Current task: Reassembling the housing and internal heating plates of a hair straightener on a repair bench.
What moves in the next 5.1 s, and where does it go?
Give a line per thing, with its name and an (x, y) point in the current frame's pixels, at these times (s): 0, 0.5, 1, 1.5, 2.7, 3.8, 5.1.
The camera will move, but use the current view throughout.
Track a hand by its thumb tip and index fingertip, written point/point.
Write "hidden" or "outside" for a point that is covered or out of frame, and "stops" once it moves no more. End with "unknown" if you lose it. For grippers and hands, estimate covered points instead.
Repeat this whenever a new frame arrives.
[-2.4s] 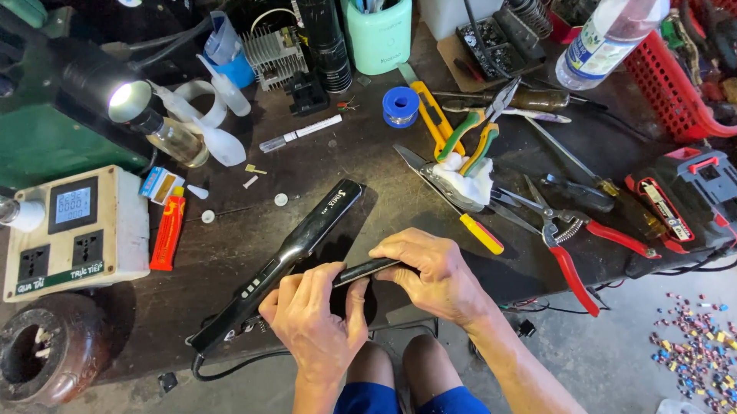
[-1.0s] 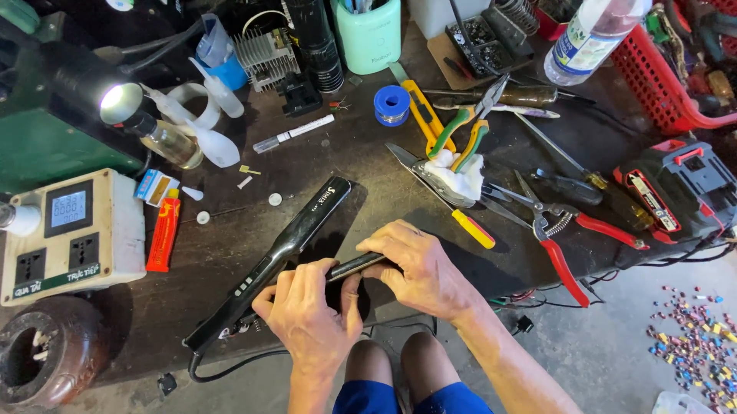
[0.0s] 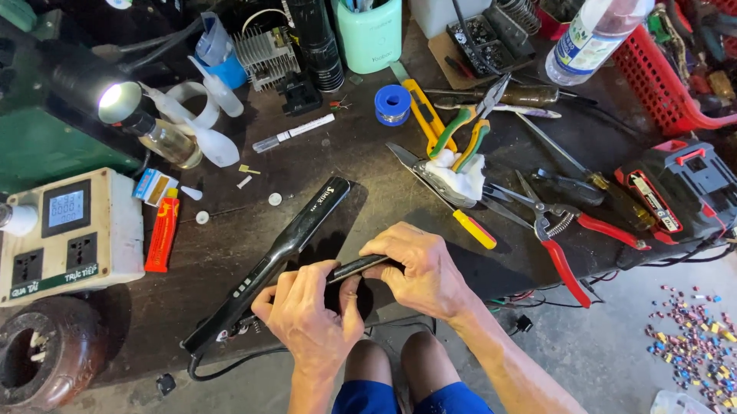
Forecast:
black hair straightener: (272, 260) (274, 257) (284, 250) (285, 247) (293, 242) (284, 258) (278, 262)
yellow and red screwdriver: (457, 215) (457, 215) (457, 215) hidden hidden (457, 220) (231, 331)
left hand: (347, 274)/(337, 269) (363, 280)/(336, 259) (324, 313)/(309, 276) (261, 332)/(242, 305) (264, 327)/(249, 301) (266, 339)/(247, 315) (252, 349)/(237, 315)
right hand: (368, 269)/(364, 256) (366, 267)/(361, 240) (366, 280)/(355, 248) (378, 272)/(382, 239) (374, 277)/(394, 243) (463, 237)/(474, 206) (252, 334)/(216, 309)

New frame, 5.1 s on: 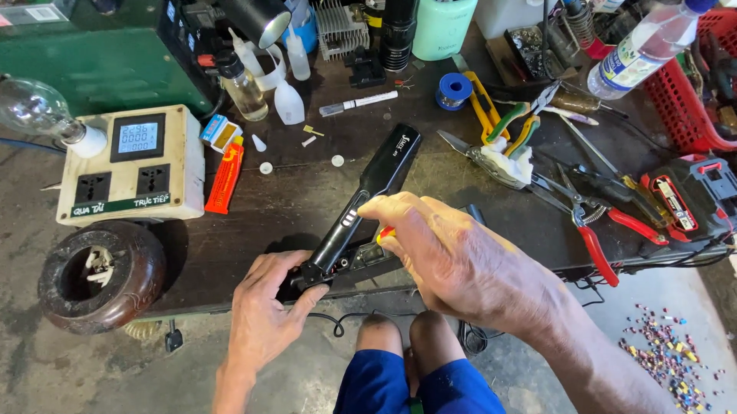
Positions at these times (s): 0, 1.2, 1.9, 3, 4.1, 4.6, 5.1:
black hair straightener: (352, 213) (360, 200) stops
yellow and red screwdriver: (385, 235) hidden hidden (354, 220) hidden hidden hidden
left hand: (323, 289)/(309, 257) (324, 285)/(310, 258) (327, 282)/(312, 257) (322, 284)/(316, 269) (301, 289)/(345, 262) stops
right hand: (388, 245)/(366, 217) (342, 222)/(363, 232) (360, 241)/(354, 235) (342, 222)/(366, 203) (341, 211)/(368, 214) (328, 251)/(376, 233) (319, 243)/(376, 237)

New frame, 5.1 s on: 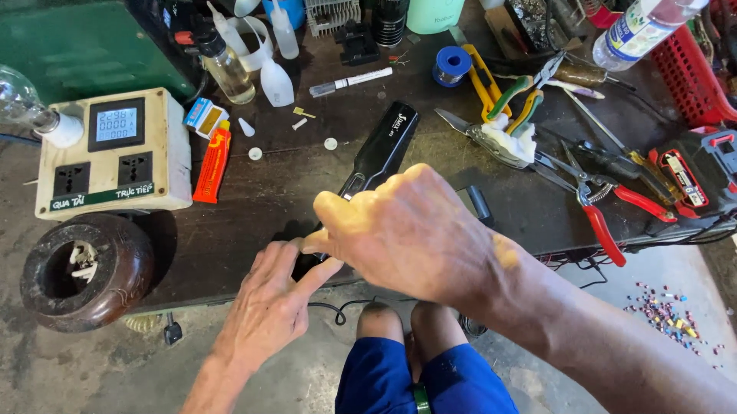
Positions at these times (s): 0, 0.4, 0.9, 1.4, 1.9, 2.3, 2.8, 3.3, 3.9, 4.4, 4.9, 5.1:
yellow and red screwdriver: hidden hidden hidden hidden hidden hidden hidden hidden (374, 208) (488, 194) (547, 197) (543, 189)
green tape roll: (420, 400) (420, 400) (420, 400) (420, 400) (420, 400) (420, 400) (420, 400) (420, 400) (420, 400) (420, 400) (388, 384) (377, 378)
left hand: (286, 289)/(336, 255) (287, 286)/(336, 258) (284, 287)/(335, 260) (285, 284)/(334, 259) (286, 284)/(334, 259) (284, 288)/(335, 258) (286, 286)/(334, 257) (290, 284)/(339, 255) (288, 284)/(336, 258) (312, 329)/(345, 297) unknown
right hand: (302, 241)/(363, 234) (320, 238)/(360, 224) (385, 226)/(361, 229) (331, 234)/(348, 193) (355, 228)/(356, 218) (336, 232)/(355, 216) (331, 234)/(362, 205) (335, 225)/(359, 201) (353, 215)/(390, 187) (468, 200)/(486, 194) (548, 208)/(544, 210) (546, 201)/(540, 200)

